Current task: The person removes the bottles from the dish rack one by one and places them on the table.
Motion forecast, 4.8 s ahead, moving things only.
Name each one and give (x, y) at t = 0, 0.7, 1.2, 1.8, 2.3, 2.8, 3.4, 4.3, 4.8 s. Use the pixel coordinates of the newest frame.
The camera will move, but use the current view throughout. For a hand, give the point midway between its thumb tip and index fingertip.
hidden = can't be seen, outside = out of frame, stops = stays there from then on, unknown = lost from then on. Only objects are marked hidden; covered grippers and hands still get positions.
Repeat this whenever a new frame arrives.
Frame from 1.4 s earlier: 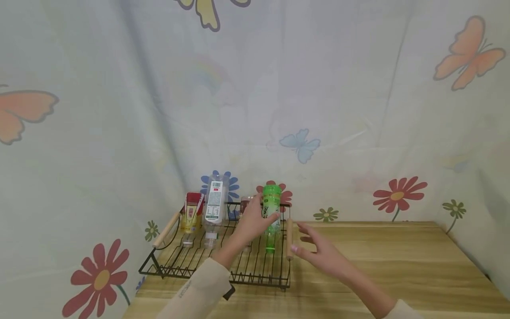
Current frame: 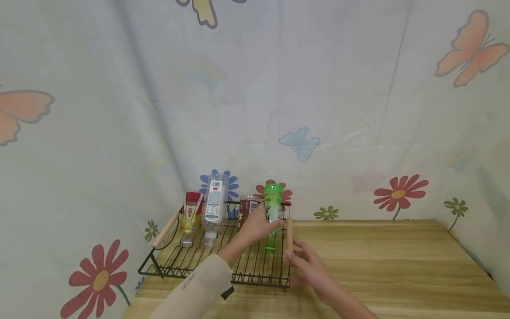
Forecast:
green tea bottle: (273, 213) (279, 214) (280, 215) (280, 212) (280, 209) (280, 209) (283, 201) (313, 218) (311, 224)
left hand: (272, 210) (272, 219) (272, 217) (275, 216) (275, 214) (273, 213) (274, 209) (295, 222) (302, 225)
right hand: (284, 242) (284, 241) (283, 241) (283, 242) (283, 241) (284, 242) (295, 238) (326, 207) (311, 223)

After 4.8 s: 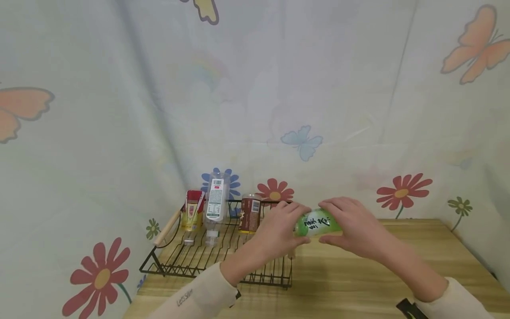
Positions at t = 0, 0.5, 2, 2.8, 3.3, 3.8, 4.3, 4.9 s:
green tea bottle: (314, 223) (316, 227) (315, 231) (317, 232) (323, 230) (339, 220) (374, 202) (419, 194)
left hand: (305, 224) (307, 226) (306, 228) (310, 232) (303, 227) (280, 217) (255, 202) (248, 204)
right hand: (314, 222) (314, 225) (314, 228) (316, 231) (328, 228) (341, 221) (370, 208) (408, 195)

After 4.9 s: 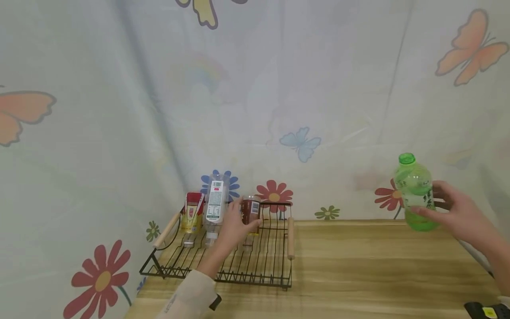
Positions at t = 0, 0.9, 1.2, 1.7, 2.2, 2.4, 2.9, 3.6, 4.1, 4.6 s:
green tea bottle: (416, 193) (451, 204) (449, 209) (450, 222) (451, 225) (451, 226) stops
left hand: (247, 206) (245, 215) stops
right hand: (405, 195) (437, 199) (438, 204) (440, 217) (444, 220) (444, 222) (440, 226) (437, 228) stops

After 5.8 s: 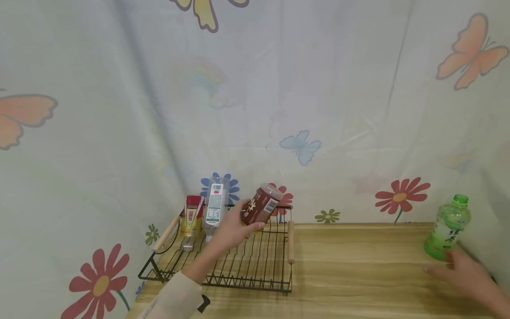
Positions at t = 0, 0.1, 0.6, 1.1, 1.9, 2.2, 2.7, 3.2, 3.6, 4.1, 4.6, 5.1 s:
brown-labelled bottle: (259, 207) (261, 207) (276, 215) (297, 224) (304, 230) (304, 230) (305, 231) (307, 232) (312, 229) (342, 215) (374, 203) (393, 206)
left hand: (252, 209) (253, 208) (270, 215) (288, 221) (298, 229) (298, 230) (300, 231) (300, 230) (291, 225) (253, 212) (216, 200) (206, 204)

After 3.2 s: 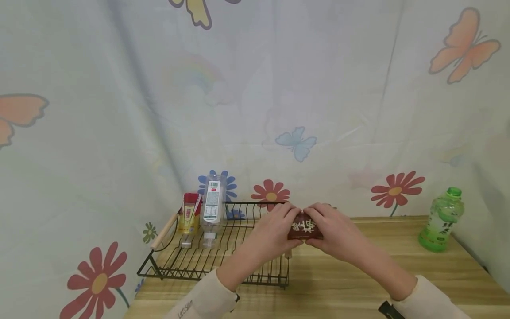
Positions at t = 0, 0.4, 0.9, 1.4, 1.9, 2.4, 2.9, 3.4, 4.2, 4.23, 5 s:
brown-labelled bottle: (303, 227) (307, 225) (341, 211) (373, 201) (393, 203) (402, 209) (402, 216) (404, 225) stops
left hand: (296, 226) (287, 221) (249, 209) (213, 197) (204, 202) (208, 204) stops
right hand: (299, 225) (306, 223) (333, 210) (360, 201) (379, 200) (388, 206) (390, 213) (393, 220) stops

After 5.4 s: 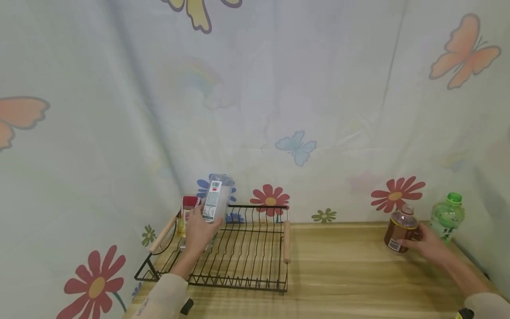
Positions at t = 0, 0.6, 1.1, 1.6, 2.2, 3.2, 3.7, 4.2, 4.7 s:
clear bottle with white label: (215, 204) (223, 202) (251, 205) (283, 217) (298, 226) (300, 233) (301, 232) (302, 230) (306, 230)
left hand: (209, 209) (218, 207) (239, 209) (268, 218) (286, 224) (294, 231) stops
right hand: (393, 228) (405, 240) (398, 238) (350, 227) (307, 227) (303, 232) (302, 231) (302, 231) (306, 228)

